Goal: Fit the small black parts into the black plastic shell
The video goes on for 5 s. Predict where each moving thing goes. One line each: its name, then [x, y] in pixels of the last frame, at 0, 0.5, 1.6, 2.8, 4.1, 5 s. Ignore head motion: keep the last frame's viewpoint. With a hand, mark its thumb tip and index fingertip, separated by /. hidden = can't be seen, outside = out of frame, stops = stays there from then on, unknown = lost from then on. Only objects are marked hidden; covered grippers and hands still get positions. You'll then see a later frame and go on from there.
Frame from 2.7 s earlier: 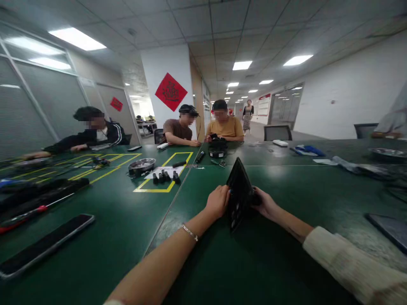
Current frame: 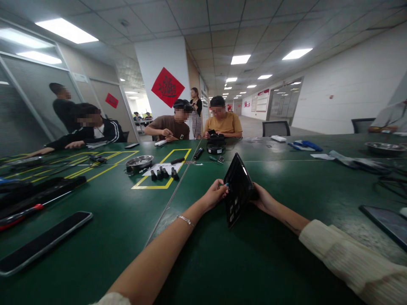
left hand: [229, 185]/[223, 185] [230, 184]/[227, 186] [229, 186]/[229, 194] [227, 186]/[226, 198] stops

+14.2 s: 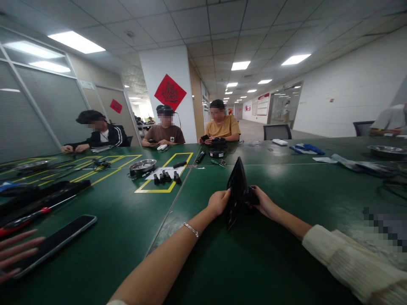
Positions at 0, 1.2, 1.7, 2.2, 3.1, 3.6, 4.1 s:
left hand: [230, 189]/[231, 202] [228, 191]/[231, 197] stops

